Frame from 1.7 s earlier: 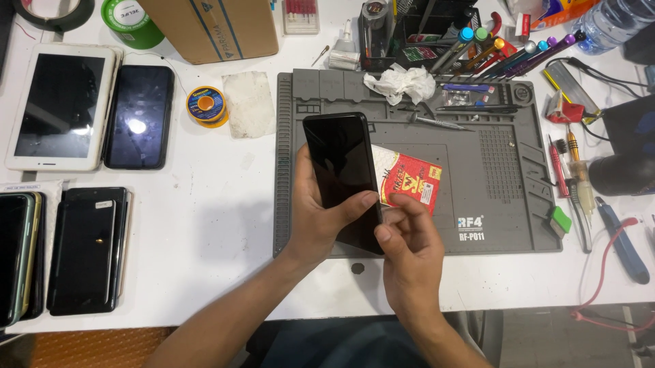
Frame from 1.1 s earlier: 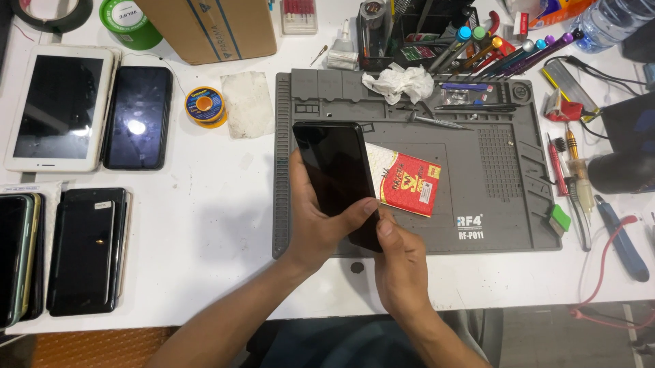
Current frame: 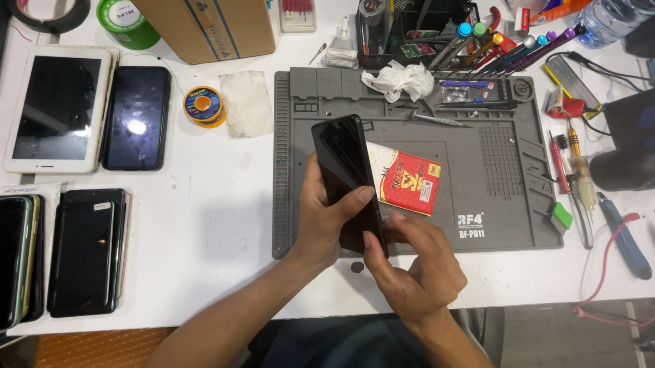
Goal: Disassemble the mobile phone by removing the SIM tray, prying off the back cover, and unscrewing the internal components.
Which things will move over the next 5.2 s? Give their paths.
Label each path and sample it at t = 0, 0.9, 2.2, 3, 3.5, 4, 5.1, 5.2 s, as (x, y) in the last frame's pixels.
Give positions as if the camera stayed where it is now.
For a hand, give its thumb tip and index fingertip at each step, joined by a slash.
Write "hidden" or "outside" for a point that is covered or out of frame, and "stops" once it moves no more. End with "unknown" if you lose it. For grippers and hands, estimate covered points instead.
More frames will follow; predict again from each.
black smartphone body: (348, 182) (344, 180) (381, 168) (394, 192) (383, 177) stops
left hand: (369, 187)/(346, 156) (363, 182)/(345, 160) (380, 192)/(362, 144) (389, 234)/(386, 161) (394, 219)/(368, 159) (389, 215)/(359, 168) (377, 220)/(355, 175) (377, 220)/(353, 163)
right hand: (373, 229)/(395, 227) (362, 232)/(387, 238) (402, 194)/(384, 213) (450, 156)/(428, 176) (405, 202)/(428, 175) (404, 196)/(422, 165) (412, 187)/(426, 153) (411, 191)/(421, 157)

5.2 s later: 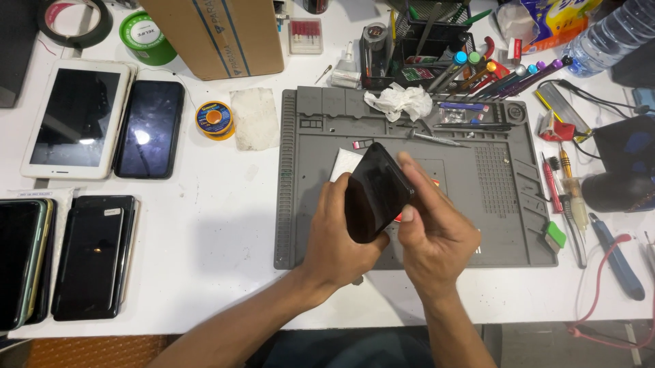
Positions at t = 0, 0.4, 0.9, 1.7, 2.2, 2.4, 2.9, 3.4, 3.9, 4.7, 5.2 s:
black smartphone body: (379, 192) (374, 189) (375, 191) (379, 194) (385, 203) (389, 210) (387, 182) (346, 203) (347, 200) (355, 201) (368, 213)
left hand: (376, 231)/(354, 176) (375, 225)/(351, 173) (379, 228)/(353, 177) (371, 229)/(353, 176) (378, 217)/(359, 174) (384, 219)/(368, 171) (340, 196)/(316, 127) (349, 174)/(328, 159) (356, 179)/(327, 153) (381, 212)/(332, 131) (384, 234)/(359, 144)
right hand: (408, 204)/(418, 173) (404, 207)/(413, 179) (403, 203)/(415, 179) (417, 202)/(418, 175) (432, 216)/(432, 199) (427, 223)/(427, 194) (434, 219)/(445, 189) (380, 252)/(382, 236) (384, 255)/(384, 239) (384, 244)/(384, 220) (393, 236)/(393, 224)

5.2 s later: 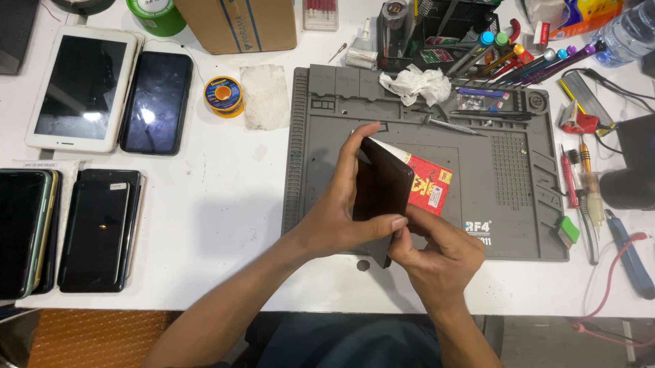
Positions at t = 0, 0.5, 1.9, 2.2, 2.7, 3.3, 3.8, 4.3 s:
black smartphone body: (383, 196) (389, 199) (420, 165) (398, 159) (405, 169) (405, 172) (364, 183) (359, 187)
left hand: (400, 218)/(378, 124) (408, 241)/(394, 136) (407, 196)/(341, 119) (383, 178)/(339, 115) (389, 190)/(355, 117) (386, 179)/(355, 117) (369, 175)/(334, 128) (364, 183)/(335, 122)
right hand: (406, 221)/(406, 209) (413, 222)/(427, 199) (490, 193)/(472, 196) (452, 204)/(434, 185) (465, 205)/(466, 174) (466, 215)/(469, 192) (411, 245)/(418, 229) (431, 235)/(435, 219)

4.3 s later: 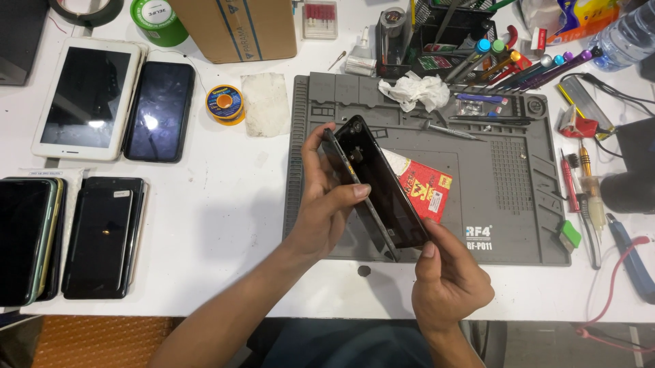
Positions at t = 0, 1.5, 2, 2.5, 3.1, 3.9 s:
black smartphone body: (358, 194) (335, 216) (428, 227) (442, 219) (405, 207) (407, 201)
black phone back cover: (383, 184) (350, 212) (431, 226) (445, 216) (406, 204) (408, 196)
red and white flat pack: (417, 186) (417, 186) (404, 182) (408, 198) (425, 226) (424, 220)
left hand: (363, 189)/(334, 130) (324, 156)/(353, 140) (392, 179)/(404, 145) (384, 235)/(403, 184) (376, 235)/(399, 182) (376, 225)/(396, 178)
right hand: (431, 241)/(435, 225) (381, 240)/(381, 209) (437, 258)/(423, 235) (440, 238)/(440, 221) (425, 249)/(447, 231) (453, 226)/(469, 198)

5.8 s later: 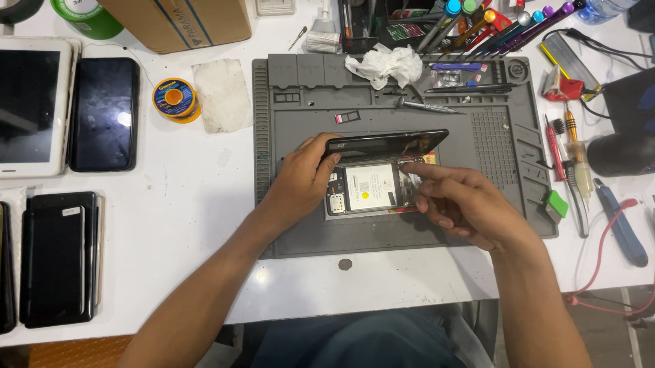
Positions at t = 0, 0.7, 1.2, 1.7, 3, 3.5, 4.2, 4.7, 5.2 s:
black phone back cover: (387, 145) (389, 147) (388, 147) (386, 144) (446, 107) (458, 107) (469, 138) (384, 157) (242, 179)
right hand: (426, 188)/(409, 168) (424, 182)/(408, 166) (414, 189)/(405, 168) (449, 175)/(424, 159) (495, 126)/(485, 127) (498, 123)/(487, 126) (515, 125)/(504, 119) (479, 147)/(487, 120) (433, 119)/(433, 97)

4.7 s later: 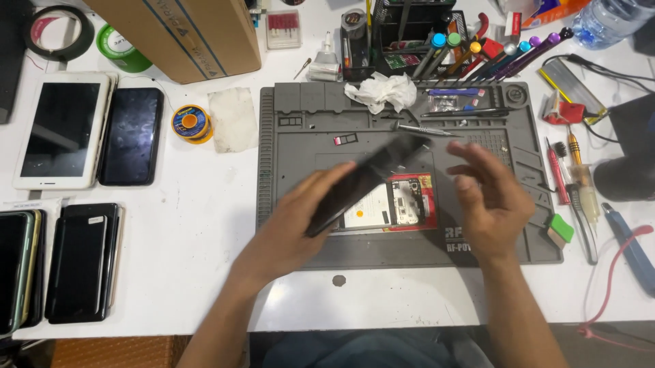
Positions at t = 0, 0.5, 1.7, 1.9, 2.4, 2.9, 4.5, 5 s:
black phone back cover: (366, 182) (241, 201) (231, 200) (230, 204) (232, 204) (207, 227) (213, 227) (213, 227)
silver precision screwdriver: (426, 130) (413, 135) (463, 122) (465, 122) (485, 124) (476, 142) (434, 154) (421, 162)
left hand: (334, 221)/(352, 166) (231, 234)/(223, 193) (217, 225)/(233, 196) (227, 219)/(235, 204) (209, 241)/(233, 202) (188, 285)/(202, 225) (340, 50)/(346, 23) unknown
right hand: (461, 174)/(469, 149) (424, 146)/(423, 126) (464, 134)/(468, 126) (466, 136)/(469, 127) (482, 139)/(500, 122) (477, 147)/(510, 118) (435, 163)/(458, 124) (422, 170)/(435, 135)

